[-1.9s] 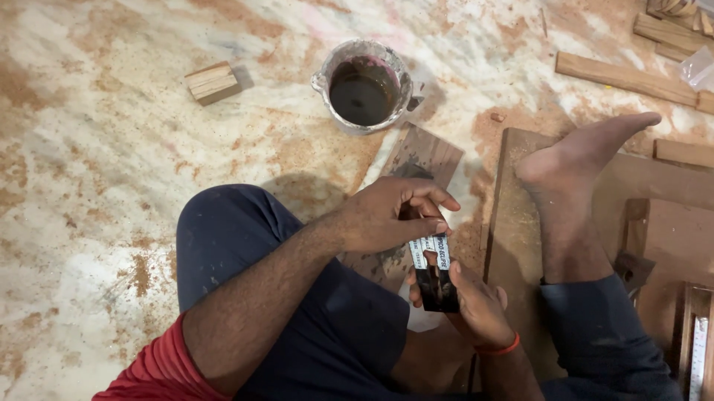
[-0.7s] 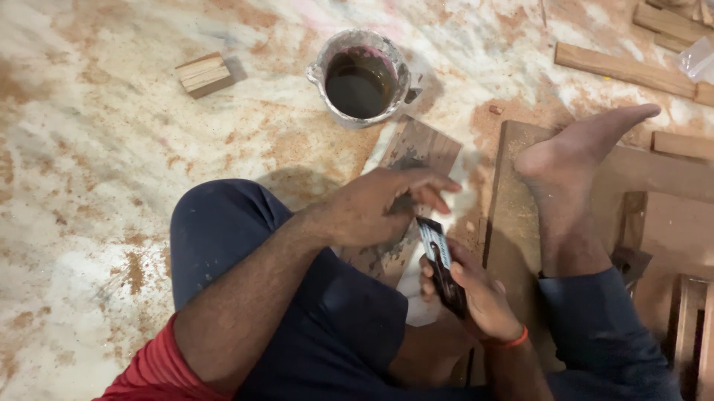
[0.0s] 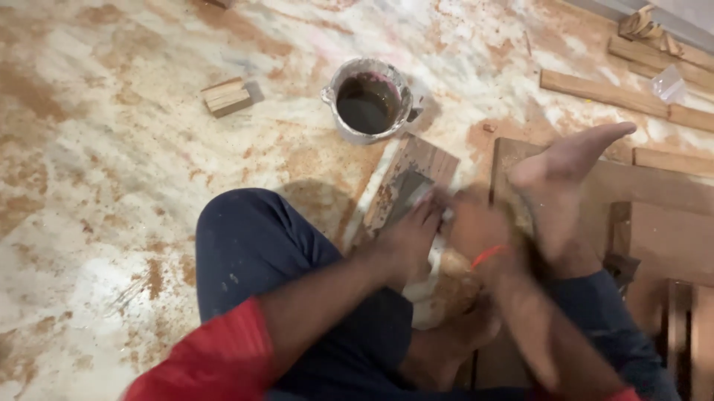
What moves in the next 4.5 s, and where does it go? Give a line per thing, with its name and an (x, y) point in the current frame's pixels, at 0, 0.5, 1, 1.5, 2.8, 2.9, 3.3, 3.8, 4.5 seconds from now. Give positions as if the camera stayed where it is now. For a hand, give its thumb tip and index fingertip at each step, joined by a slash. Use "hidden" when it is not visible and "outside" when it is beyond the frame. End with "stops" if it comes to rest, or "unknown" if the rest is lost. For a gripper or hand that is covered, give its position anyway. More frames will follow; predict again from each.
black slotted metal plane blade: (443, 209) (431, 244) (424, 256) (436, 230) (450, 205) (449, 207) (450, 204) (442, 225) (452, 200)
left hand: (424, 263)/(437, 208) (431, 301)/(422, 228) (445, 318)/(417, 241) (440, 292)/(421, 216) (444, 249)/(435, 196) (448, 252)/(439, 192) (452, 249)/(438, 187) (439, 276)/(432, 208) (451, 242)/(446, 192)
right hand: (446, 222)/(439, 192) (441, 244)/(444, 227) (430, 268)/(407, 231) (436, 239)/(428, 212) (442, 223)/(433, 195) (444, 211)/(440, 186) (446, 209)/(442, 185) (438, 236)/(427, 207) (443, 231)/(437, 196)

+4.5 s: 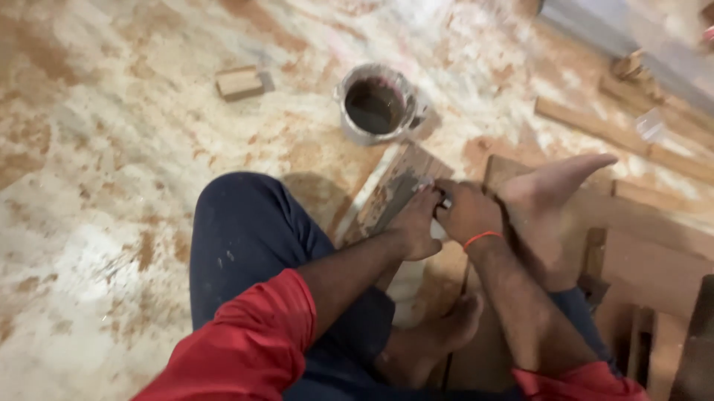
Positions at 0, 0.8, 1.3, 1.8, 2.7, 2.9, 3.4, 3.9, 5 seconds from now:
black slotted metal plane blade: (444, 202) (440, 205) (436, 205) (430, 228) (417, 262) (442, 203) (440, 210) (423, 237) (448, 200)
left hand: (439, 243)/(438, 195) (429, 248)/(433, 200) (427, 248)/(431, 203) (423, 278)/(418, 217) (427, 298)/(409, 233) (438, 250)/(430, 194) (433, 254)/(431, 199) (422, 276)/(413, 221) (448, 238)/(442, 202)
right hand: (433, 229)/(431, 196) (432, 207)/(431, 185) (429, 209)/(430, 184) (426, 239)/(424, 211) (423, 263)/(412, 229) (435, 205)/(432, 184) (434, 214)/(431, 194) (419, 244)/(409, 215) (435, 205)/(439, 184)

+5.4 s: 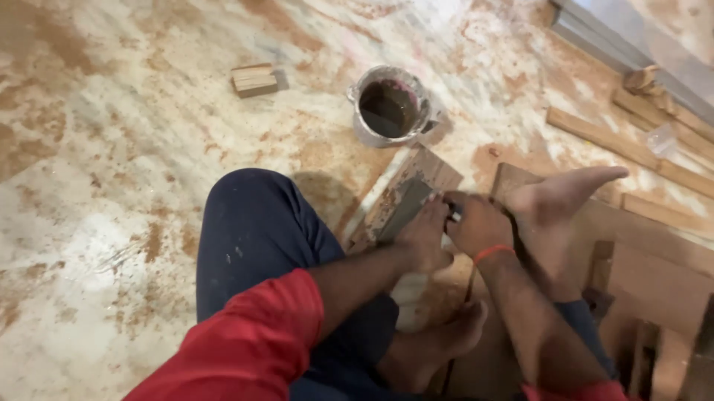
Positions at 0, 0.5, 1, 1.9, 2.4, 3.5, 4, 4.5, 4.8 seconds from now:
black slotted metal plane blade: (454, 214) (465, 201) (446, 292) (423, 284) (420, 281) (438, 262) (444, 262) (446, 262) (430, 235)
left hand: (449, 257)/(439, 203) (457, 241)/(458, 197) (455, 262)/(475, 214) (411, 130)/(411, 122) (410, 122)/(409, 120) (436, 231)/(456, 208) (440, 224)/(466, 209) (430, 226)/(471, 212) (416, 204)/(438, 191)
right hand: (445, 215)/(445, 196) (455, 202)/(459, 188) (474, 274)/(430, 274) (443, 262)/(415, 257) (436, 262)/(407, 256) (446, 256)/(417, 260) (456, 259)/(427, 258) (456, 265)/(430, 253) (414, 242)/(422, 212)

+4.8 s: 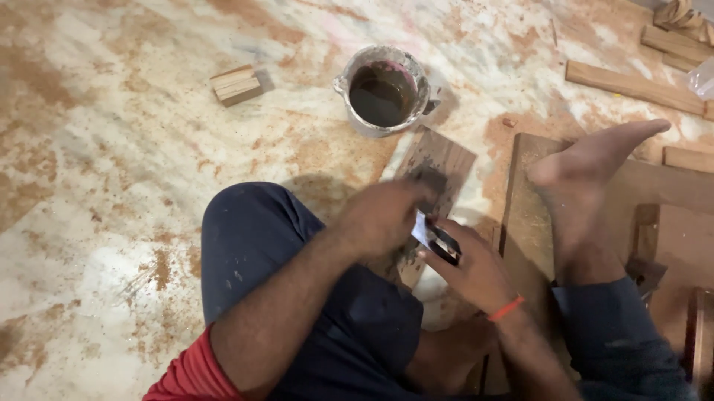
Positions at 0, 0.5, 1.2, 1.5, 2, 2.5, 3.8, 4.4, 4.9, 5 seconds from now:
black slotted metal plane blade: (438, 239) (459, 213) (458, 202) (437, 249) (457, 208) (462, 206) (467, 213) (433, 261) (449, 224) (458, 194)
left hand: (417, 207)/(441, 188) (445, 269)/(448, 202) (451, 263)/(452, 204) (439, 311)/(428, 238) (449, 266)/(445, 204) (458, 258)/(452, 198) (458, 263)/(456, 213) (445, 312)/(425, 247) (456, 262)/(440, 215) (457, 248)/(450, 195)
right hand: (421, 249)/(428, 213) (458, 220)/(449, 195) (450, 206)/(447, 182) (436, 257)/(420, 223) (457, 224)/(442, 193) (455, 213)/(452, 188) (464, 229)/(458, 198) (434, 274)/(419, 239) (451, 228)/(437, 206) (447, 205)/(443, 182)

